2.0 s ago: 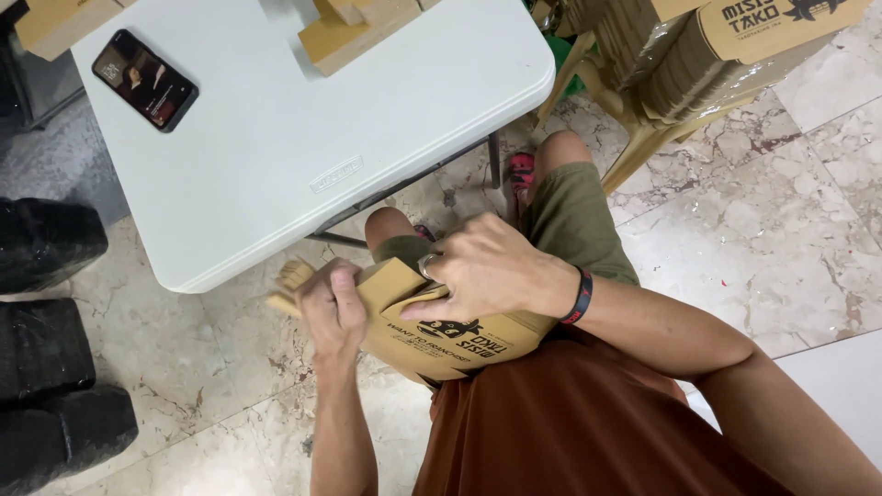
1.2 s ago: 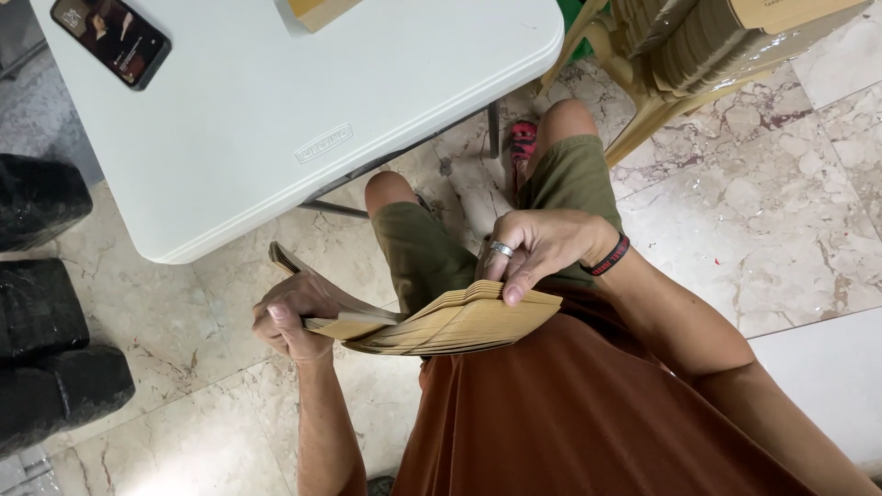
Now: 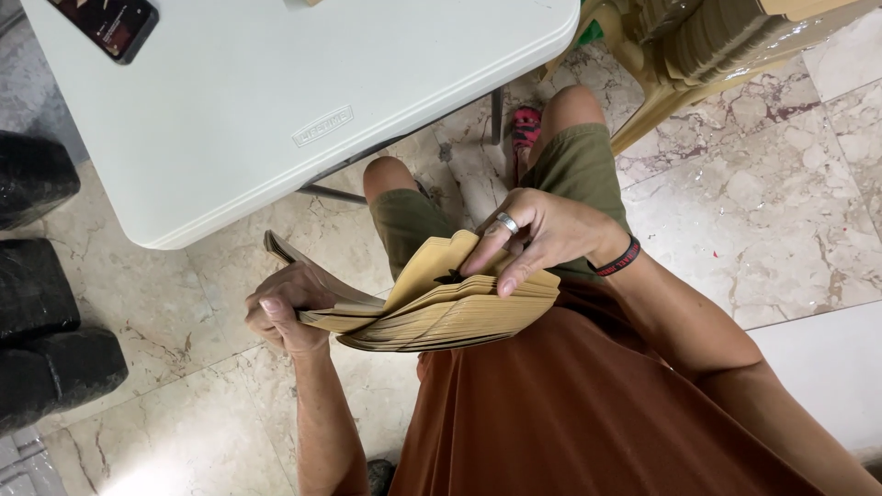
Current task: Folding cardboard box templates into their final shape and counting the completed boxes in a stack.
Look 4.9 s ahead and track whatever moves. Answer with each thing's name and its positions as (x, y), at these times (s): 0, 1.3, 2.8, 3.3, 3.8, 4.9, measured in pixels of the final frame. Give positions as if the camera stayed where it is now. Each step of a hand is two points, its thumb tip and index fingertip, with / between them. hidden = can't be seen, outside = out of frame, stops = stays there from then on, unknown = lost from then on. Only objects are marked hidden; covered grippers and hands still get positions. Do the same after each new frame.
stack of flat brown cardboard box templates: (420, 306) (415, 299) (413, 298) (411, 296) stops
right hand: (497, 293)/(466, 269) (492, 304)/(456, 274) (485, 304)/(454, 271) (475, 279)/(444, 273) (483, 313)/(447, 272) (474, 311)/(434, 265)

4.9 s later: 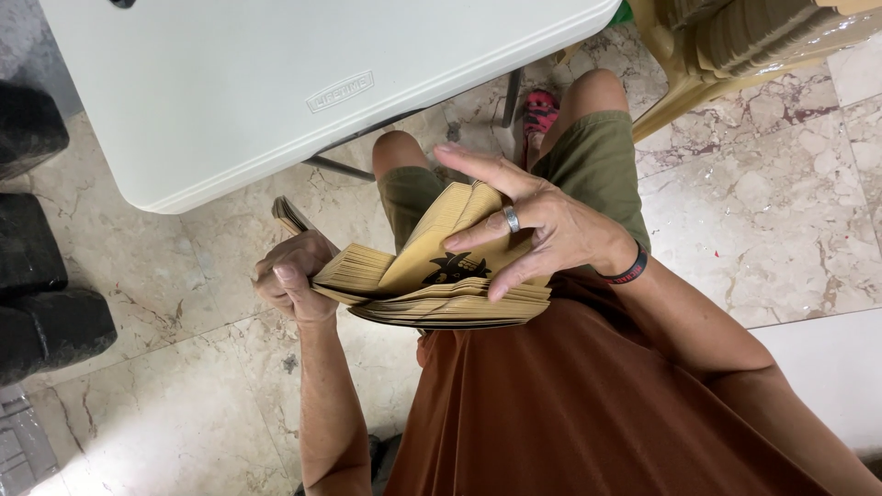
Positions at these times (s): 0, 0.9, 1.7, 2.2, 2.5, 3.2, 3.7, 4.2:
right hand: (489, 300)/(451, 249) (484, 306)/(443, 252) (477, 314)/(440, 255) (479, 302)/(440, 252) (466, 254)/(431, 250) (472, 304)/(435, 253) (456, 261)/(434, 244) (467, 313)/(429, 254)

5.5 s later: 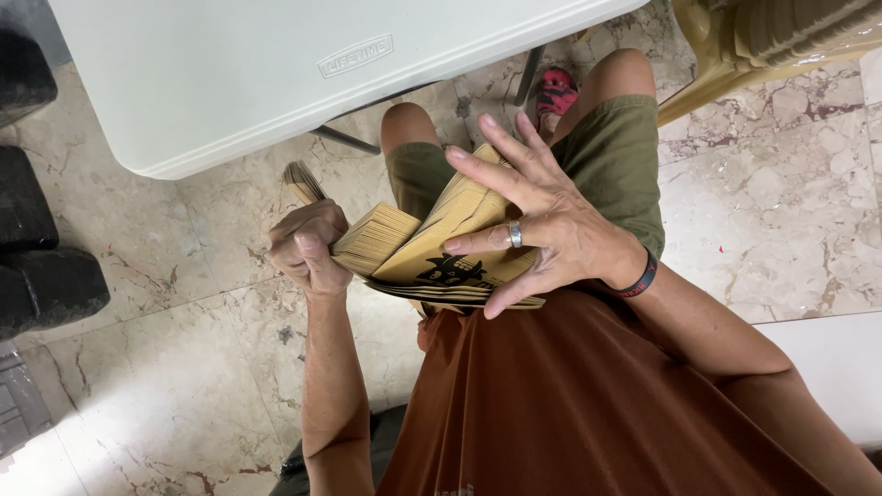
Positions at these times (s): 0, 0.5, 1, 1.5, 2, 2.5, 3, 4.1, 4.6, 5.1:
stack of flat brown cardboard box templates: (425, 254) (426, 255) (450, 257) (458, 184) (442, 193) (473, 217) outside outside outside outside
left hand: (307, 232)/(331, 258) (307, 233)/(331, 258) (329, 215)/(357, 244) (386, 147)/(407, 130) (369, 183)/(361, 156) (433, 210)/(455, 196) outside outside outside outside
right hand: (481, 318)/(444, 248) (481, 311)/(446, 248) (491, 254)/(490, 216) (558, 293)/(528, 261) outside (879, 62)/(863, 68) (529, 96)/outside outside unknown

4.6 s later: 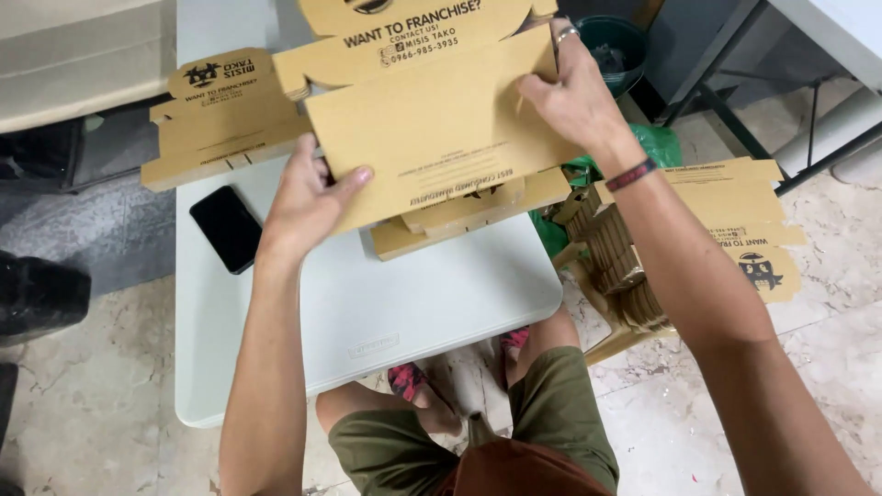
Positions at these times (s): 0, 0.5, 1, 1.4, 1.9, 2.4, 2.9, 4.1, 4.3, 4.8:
stack of flat brown cardboard box templates: (434, 103) (440, 161) (452, 166) (456, 164) (458, 166) (457, 171) (440, 175) stops
stack of flat brown cardboard box templates: (717, 231) (717, 231) (717, 231) (717, 231) (717, 231) (717, 231) (717, 231) (707, 232) (704, 231) (765, 226)
left hand: (367, 170)/(346, 145) (400, 208)/(379, 204) (440, 49)/(419, 59) (447, 56)/(424, 84) (456, 55)/(434, 85) (450, 53)/(418, 76) (658, 142)/(650, 107) (671, 200)/(659, 181) (666, 195)/(657, 179) (782, 200)/(757, 190)
right hand: (525, 79)/(519, 43) (506, 149)/(525, 130) (477, 258)/(488, 261) (467, 236)/(485, 247) (487, 235)/(491, 236) (488, 232)/(491, 236) (793, 270)/(827, 277) (752, 284)/(776, 311) (759, 284)/(782, 311) (763, 299)/(750, 301)

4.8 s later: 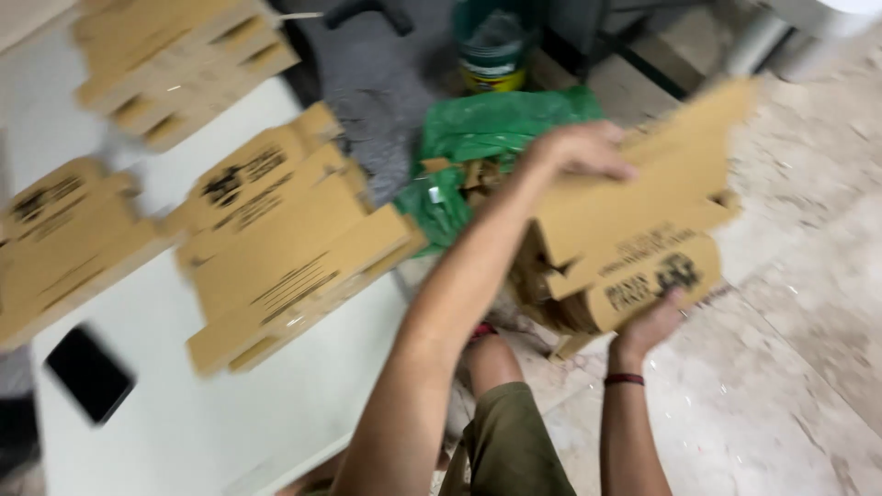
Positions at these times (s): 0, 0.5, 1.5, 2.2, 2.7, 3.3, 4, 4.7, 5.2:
stack of flat brown cardboard box templates: (641, 207) (662, 317) outside outside outside outside stops
left hand: (639, 182)/(624, 167) (619, 325)/(606, 307) outside outside outside outside outside outside outside
right hand: (671, 280)/(666, 278) (749, 412)/(720, 360) (392, 443)/(404, 432) outside outside outside outside outside outside

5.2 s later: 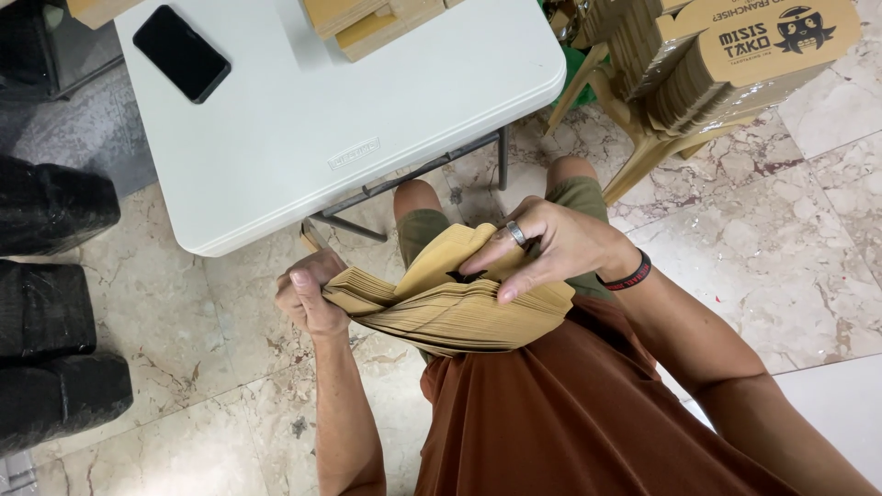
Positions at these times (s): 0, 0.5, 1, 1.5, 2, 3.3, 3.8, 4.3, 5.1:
right hand: (504, 300)/(468, 269) (493, 276)/(455, 267) (500, 304)/(463, 272) (493, 316)/(453, 281) (492, 307)/(457, 269) (480, 312)/(447, 273) (483, 286)/(444, 263) (479, 314)/(444, 261) (476, 318)/(443, 275)

